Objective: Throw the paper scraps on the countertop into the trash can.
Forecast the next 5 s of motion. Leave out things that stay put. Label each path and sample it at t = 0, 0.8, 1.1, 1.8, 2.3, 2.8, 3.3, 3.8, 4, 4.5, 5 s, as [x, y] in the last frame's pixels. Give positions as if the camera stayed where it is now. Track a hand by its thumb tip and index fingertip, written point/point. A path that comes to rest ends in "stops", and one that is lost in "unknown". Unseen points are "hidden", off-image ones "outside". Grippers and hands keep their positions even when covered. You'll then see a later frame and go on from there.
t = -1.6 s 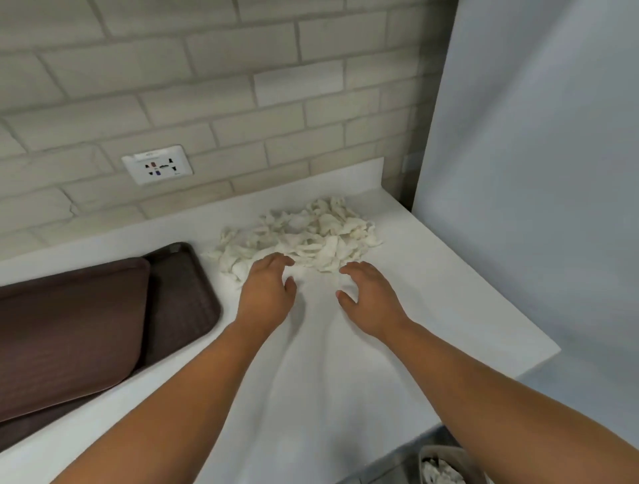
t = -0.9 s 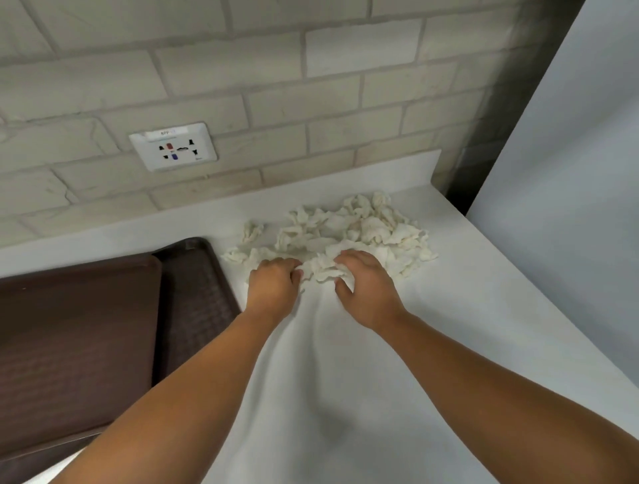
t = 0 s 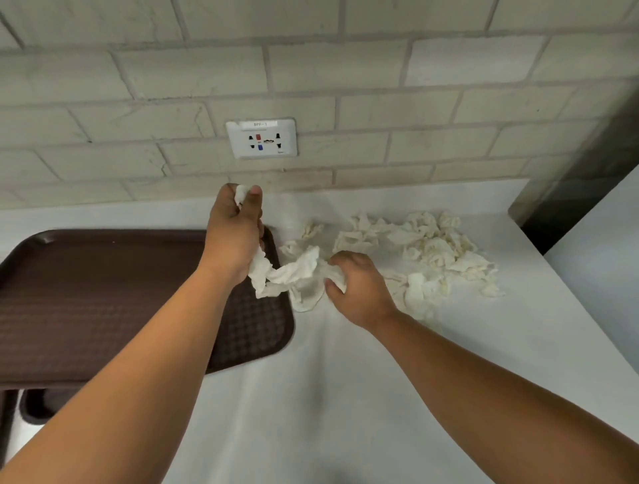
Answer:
long crumpled white paper bunch: [268, 271] [261, 304] [300, 323] outside outside outside outside outside outside hidden hidden
white paper strip bunch: [332, 274] [345, 252] [391, 290] outside outside outside outside outside outside hidden hidden
left hand: [256, 187]/[253, 203] [246, 196]/[235, 233] [294, 198]/[282, 237] outside outside outside outside outside outside outside outside
right hand: [328, 281]/[331, 263] [330, 246]/[338, 259] [390, 218]/[413, 250] outside outside outside outside outside outside outside outside

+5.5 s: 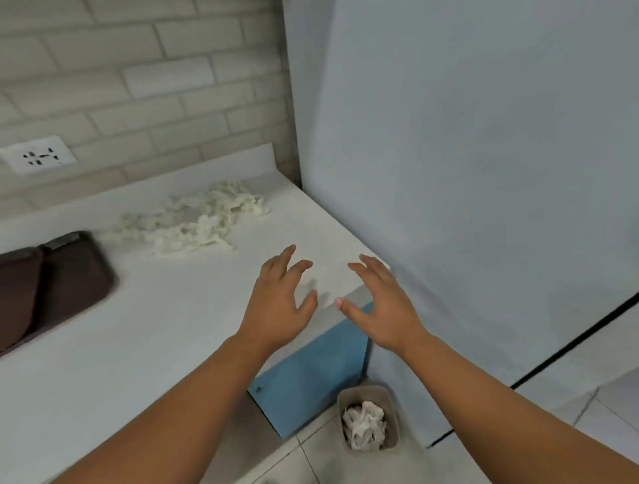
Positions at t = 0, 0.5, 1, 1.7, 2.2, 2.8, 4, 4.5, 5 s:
twisted white paper scraps: hidden [168, 239] [168, 239] [160, 214] [123, 261] [184, 288] [147, 248] [228, 279] [323, 314]
small white paper wad: hidden hidden hidden hidden [179, 227] [180, 233] [186, 216] [240, 209] [361, 329]
left hand: [314, 292]/[309, 263] [198, 255]/[195, 234] [170, 254]/[164, 240] [117, 190]/[121, 190] [94, 210]/[87, 227] [163, 272]/[165, 268] [127, 224]/[121, 249] [191, 211]/[184, 237] [346, 312]/[331, 321]
right hand: [339, 298]/[349, 262] [237, 255]/[241, 234] [196, 249]/[201, 232] [200, 241]/[205, 222] [182, 241]/[178, 238] [182, 252]/[179, 249] [178, 222]/[184, 215] [224, 205]/[237, 221] [370, 317]/[362, 321]

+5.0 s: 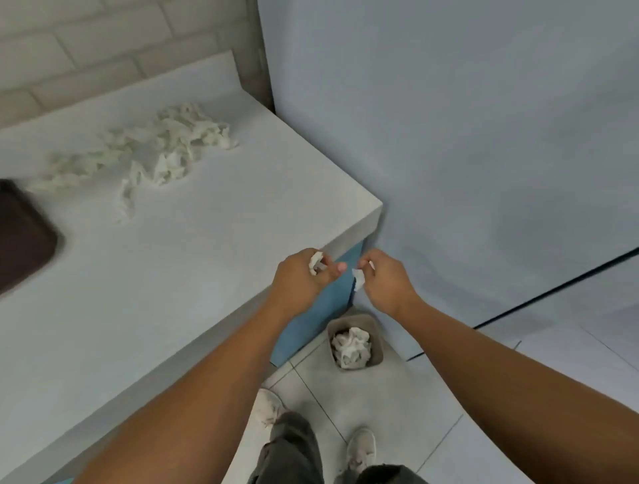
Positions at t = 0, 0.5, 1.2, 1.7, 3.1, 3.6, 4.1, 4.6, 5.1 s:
twisted white paper scraps: [316, 262] [353, 321] [358, 338] hidden hidden hidden hidden hidden hidden
small white paper wad: [359, 277] [394, 325] [380, 335] [374, 339] hidden hidden hidden hidden hidden
narrow white paper scrap: [128, 192] [128, 192] [128, 192] [128, 192] [128, 192] [128, 192] [128, 192] [146, 171] [127, 207]
left hand: [344, 263]/[328, 272] [352, 307]/[350, 329] [359, 344]/[359, 334] [347, 331]/[347, 325] [377, 228]/[381, 199] [210, 201]/[202, 171] [128, 215]/[114, 193] [166, 181]/[144, 156] [135, 201]/[120, 206]
right hand: [368, 264]/[360, 269] [382, 320]/[393, 332] [386, 343]/[390, 359] [374, 341]/[370, 339] [411, 222]/[409, 197] [258, 188]/[255, 159] [169, 186]/[166, 165] [185, 182]/[185, 167] [162, 177]/[156, 160]

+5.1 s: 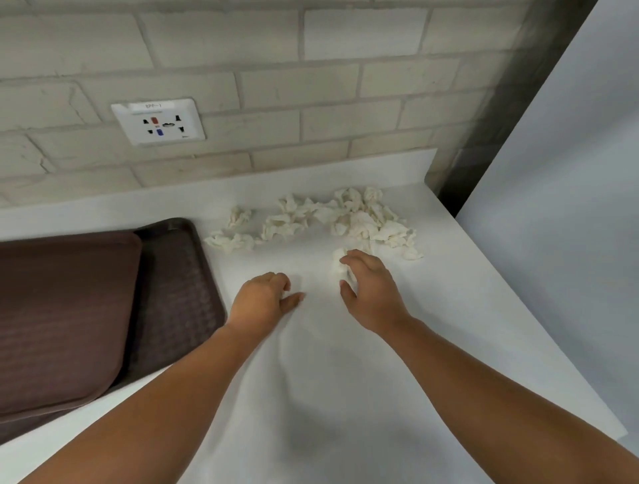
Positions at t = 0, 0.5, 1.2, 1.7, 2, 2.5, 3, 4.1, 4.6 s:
narrow white paper scrap: [287, 292] [293, 287] [306, 275] hidden hidden hidden outside hidden hidden
crumpled white paper wad: [341, 263] [338, 266] [395, 248] [627, 438] outside outside outside outside hidden
left hand: [302, 294]/[283, 292] [288, 270]/[272, 291] [333, 255]/[317, 290] [580, 425]/[549, 448] outside outside outside outside/[421, 480] outside
right hand: [344, 284]/[343, 261] [343, 268]/[341, 262] [401, 248]/[406, 261] [625, 441]/outside outside outside outside outside/[446, 483] outside

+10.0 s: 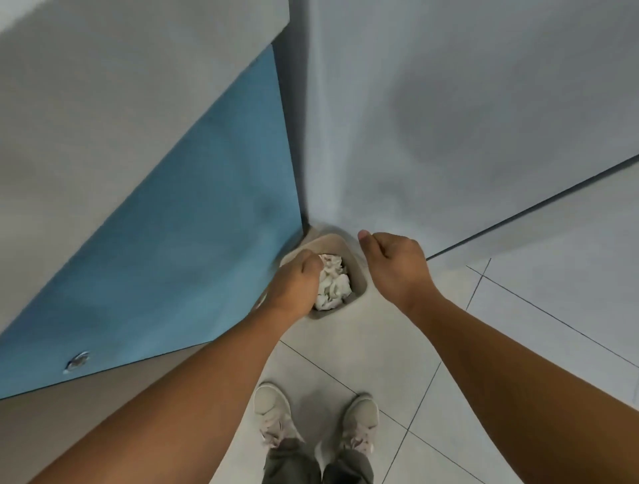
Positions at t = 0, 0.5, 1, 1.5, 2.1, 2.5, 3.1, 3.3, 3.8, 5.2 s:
small white paper scrap: hidden [373, 291] [349, 275] hidden hidden hidden hidden hidden hidden hidden
left hand: [314, 258]/[319, 270] [328, 296]/[324, 283] [302, 279]/[303, 269] [304, 279]/[304, 265] [316, 193]/[288, 115] unknown
right hand: [365, 230]/[382, 264] [377, 296]/[365, 286] [351, 280]/[342, 266] [347, 289]/[342, 272] [401, 206]/[397, 128] unknown

